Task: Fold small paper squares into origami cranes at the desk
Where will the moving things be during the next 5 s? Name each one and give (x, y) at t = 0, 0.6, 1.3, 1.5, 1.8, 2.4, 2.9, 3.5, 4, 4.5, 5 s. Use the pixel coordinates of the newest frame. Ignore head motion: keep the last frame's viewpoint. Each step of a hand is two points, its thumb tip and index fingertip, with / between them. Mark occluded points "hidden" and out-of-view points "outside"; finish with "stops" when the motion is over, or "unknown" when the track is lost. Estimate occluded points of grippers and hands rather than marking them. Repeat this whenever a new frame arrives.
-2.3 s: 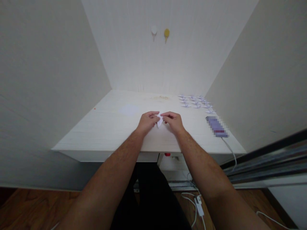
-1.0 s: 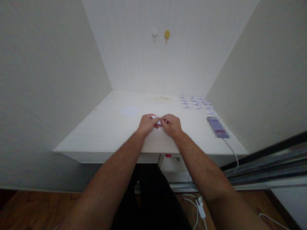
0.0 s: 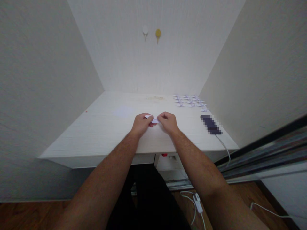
right hand: (158, 116)/(159, 119) (191, 110)/(194, 112) (155, 117)/(156, 117) (156, 117)/(156, 118) (156, 118)/(157, 119) (156, 118)/(157, 119) (155, 118)/(156, 120) (156, 118)/(156, 119) (156, 118)/(157, 117) stops

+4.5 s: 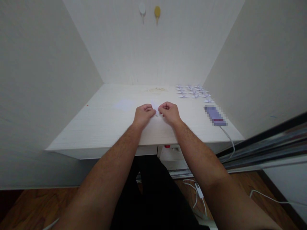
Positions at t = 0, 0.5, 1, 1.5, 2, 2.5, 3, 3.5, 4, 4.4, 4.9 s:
right hand: (158, 109)/(160, 110) (159, 109)/(160, 110) (158, 110)/(159, 110) (158, 111)/(157, 111) (158, 109)/(158, 110) (156, 110)/(155, 110) (156, 111)/(154, 111) (156, 112)/(152, 111) (157, 108)/(159, 110) (155, 111)/(157, 111) (155, 112)/(157, 112)

